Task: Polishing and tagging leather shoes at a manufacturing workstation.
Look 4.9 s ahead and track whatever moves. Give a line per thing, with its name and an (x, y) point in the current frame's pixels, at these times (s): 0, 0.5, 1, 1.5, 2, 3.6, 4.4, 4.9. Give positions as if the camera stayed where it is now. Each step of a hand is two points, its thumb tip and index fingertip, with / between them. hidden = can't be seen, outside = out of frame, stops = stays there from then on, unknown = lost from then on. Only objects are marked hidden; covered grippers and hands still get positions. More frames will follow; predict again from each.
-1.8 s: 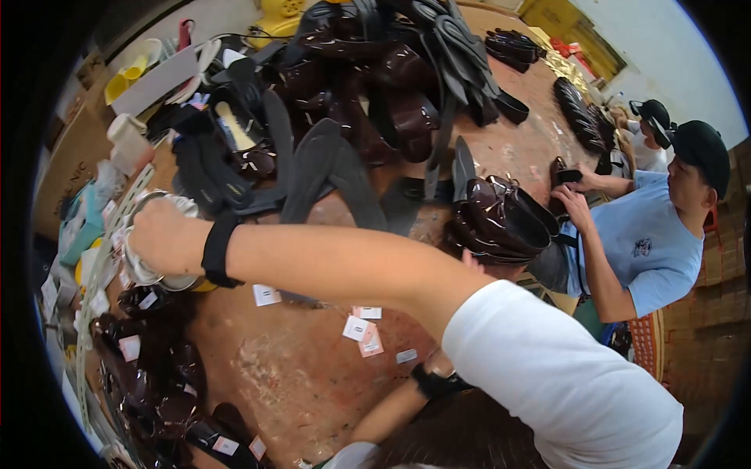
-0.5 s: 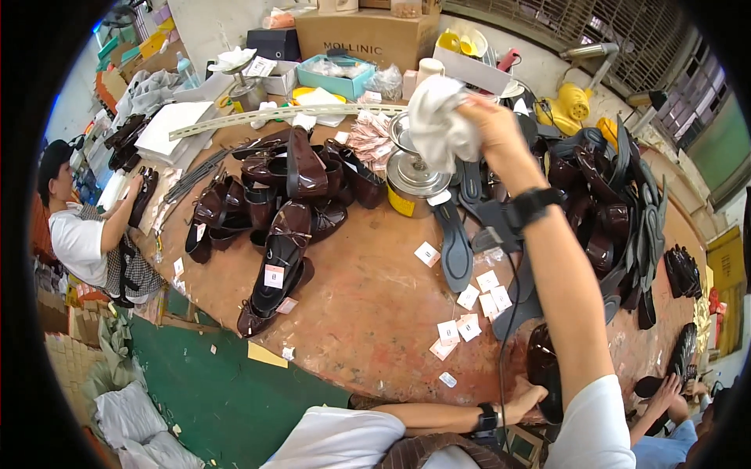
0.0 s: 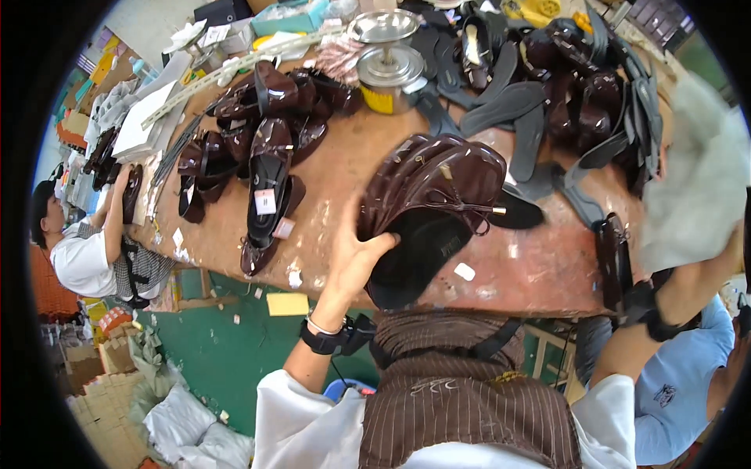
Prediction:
white polishing cloth: (695, 176) (381, 216) (332, 266) (384, 307) (465, 166) (490, 274) (611, 352) (460, 207)
stack of burgundy loafers: (432, 211) (377, 226) (384, 235) (375, 243) (358, 216) (184, 81) hidden hidden
stack of burgundy loafers: (613, 260) (613, 260) (613, 260) (613, 260) (613, 260) (613, 260) (592, 231) (431, 285)
left hand: (393, 237)/(369, 188) (381, 275)/(320, 214) (265, 232)/(314, 223) (324, 245)/(325, 224) (338, 257)/(328, 230) (170, 104)/(161, 116) (582, 265)/(579, 260) (408, 279)/(427, 266)
right hand: (671, 181)/(671, 156) (379, 244)/(380, 224) (334, 288)/(326, 276) (388, 308)/(379, 298) (468, 176)/(464, 142) (482, 288)/(480, 263) (633, 374)/(638, 351) (448, 242)/(436, 220)

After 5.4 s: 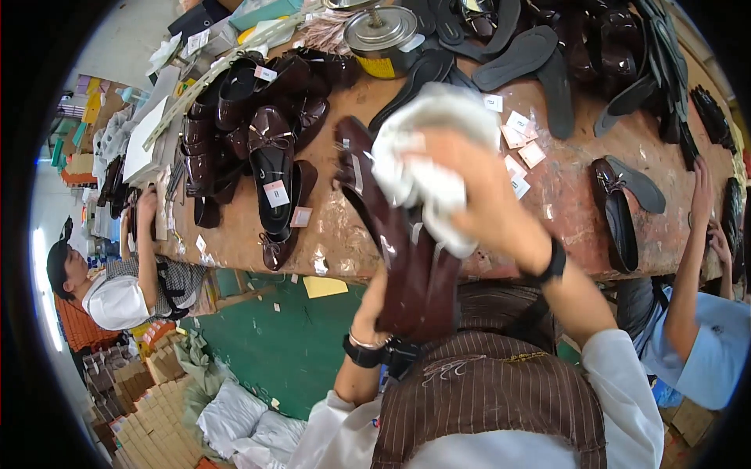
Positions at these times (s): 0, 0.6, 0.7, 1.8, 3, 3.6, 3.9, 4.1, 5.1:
white polishing cloth: (432, 158) (432, 160) (411, 167) hidden hidden hidden hidden hidden hidden
stack of burgundy loafers: (405, 246) (397, 206) (399, 215) (407, 205) hidden hidden hidden hidden hidden
white and pink paper tag: hidden hidden hidden hidden hidden hidden hidden (492, 225) (446, 232)
left hand: (388, 269)/(406, 242) (409, 243)/(354, 206) (413, 246)/(357, 209) (398, 242)/(356, 196) (421, 224)/(418, 199) (421, 216)/(420, 205) (411, 208)/(409, 206) (408, 206)/(408, 204) (430, 227)/(422, 201)
right hand: (428, 192)/(401, 154) (442, 169)/(437, 132) (425, 177)/(415, 145) outside (444, 218)/(445, 215) (442, 213)/(441, 211) (452, 221)/(452, 211) (462, 227)/(463, 219) (441, 222)/(442, 217)

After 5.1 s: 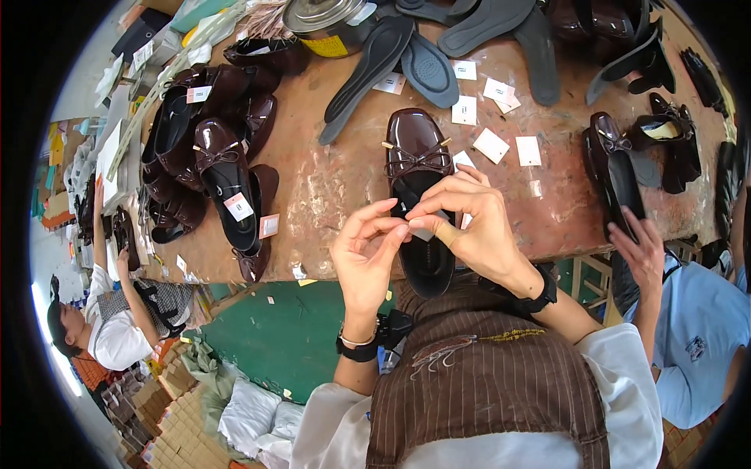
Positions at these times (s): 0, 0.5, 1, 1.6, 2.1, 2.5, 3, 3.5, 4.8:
burgundy loafer with bow: (420, 197) (420, 197) (261, 160) hidden hidden hidden hidden hidden hidden
burgundy loafer with bow: hidden hidden (425, 208) (424, 198) (419, 198) (420, 199) (423, 206) (423, 206) (339, 179)
white and pink paper tag: (422, 232) (421, 234) (288, 177) hidden hidden hidden hidden hidden hidden
white and pink paper tag: hidden hidden hidden hidden hidden hidden (448, 236) (428, 232) (350, 186)
left hand: (404, 228)/(391, 199) (404, 219)/(382, 194) (257, 205)/(247, 210) (398, 226)/(404, 201) (400, 223)/(403, 199) (403, 212)/(400, 205) (398, 205)/(403, 199) (409, 219)/(401, 195) (319, 202)/(309, 195)
right hand: (415, 224)/(416, 217) (416, 222)/(415, 212) (473, 103)/(478, 103) (424, 231)/(428, 231) (419, 221)/(423, 220) (424, 219)/(428, 217) (443, 220)/(437, 214) (418, 216)/(419, 209) (488, 199)/(485, 193)

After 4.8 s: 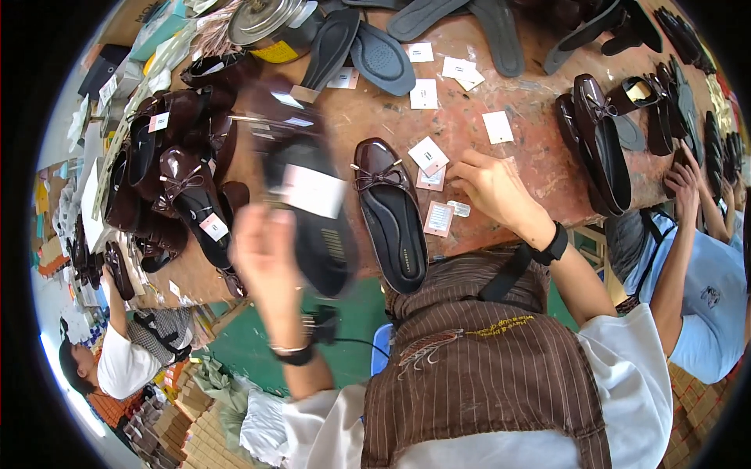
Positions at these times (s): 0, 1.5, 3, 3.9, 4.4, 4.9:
left hand: (284, 213)/(275, 207) (374, 212)/(366, 204) (375, 224)/(369, 215) (373, 220)/(368, 218) (376, 225)/(370, 222) (377, 225)/(371, 222)
right hand: (461, 183)/(457, 177) (395, 217)/(400, 214) (390, 212)/(396, 209) (390, 215)/(397, 209) stops

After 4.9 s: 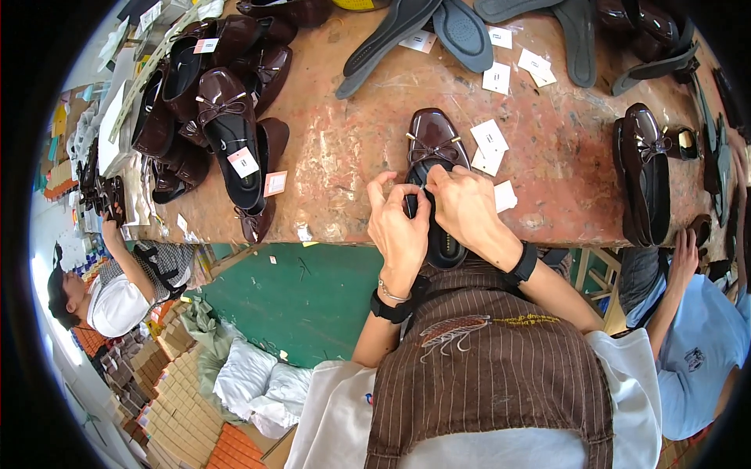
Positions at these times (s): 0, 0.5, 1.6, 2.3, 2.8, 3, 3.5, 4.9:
burgundy loafer with bow: (437, 182) (437, 183) (441, 186) (441, 186) (440, 188) (411, 185) (124, 115) hidden
stack of burgundy loafers: (642, 174) (642, 174) (642, 174) (642, 174) (642, 174) (642, 174) (642, 174) (373, 128)
white and pink paper tag: hidden hidden (436, 198) (441, 190) (444, 184) (411, 182) (118, 108) hidden
left hand: (420, 195)/(414, 191) (417, 190)/(414, 181) (427, 193)/(424, 173) (414, 195)/(403, 174) (418, 190)/(379, 165) (380, 194)/(369, 181) (106, 128)/(106, 125) (409, 207)/(312, 153)
right hand: (434, 192)/(441, 186) (430, 188)/(437, 187) (436, 190)/(440, 187) (424, 198)/(432, 190) (461, 193)/(462, 154) (478, 218)/(465, 179) (481, 240)/(450, 211) outside

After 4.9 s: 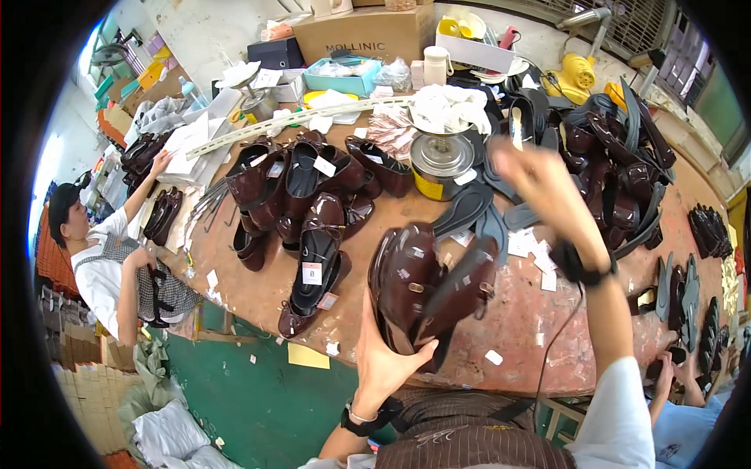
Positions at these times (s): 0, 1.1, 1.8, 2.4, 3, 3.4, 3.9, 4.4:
white polishing cloth: (449, 109) (507, 301) (503, 271) (417, 324) (452, 345) (469, 297) (420, 374) (411, 408)
stack of burgundy loafers: (425, 291) (450, 324) (451, 326) (468, 319) (468, 313) (428, 319) (396, 295) (367, 298)
left hand: (437, 345)/(384, 292) (455, 358)/(413, 318) (453, 367)/(401, 313) (349, 313)/(398, 306) (455, 352)/(437, 303) (428, 356)/(417, 325) (378, 362)/(395, 350) (348, 339)/(363, 319)
right hand: (501, 171)/(501, 165) (479, 312)/(483, 291) (473, 303)/(465, 279) (422, 347)/(416, 328) (447, 357)/(450, 340) (489, 328)/(494, 309) (439, 371)/(428, 359) (437, 404)/(429, 392)

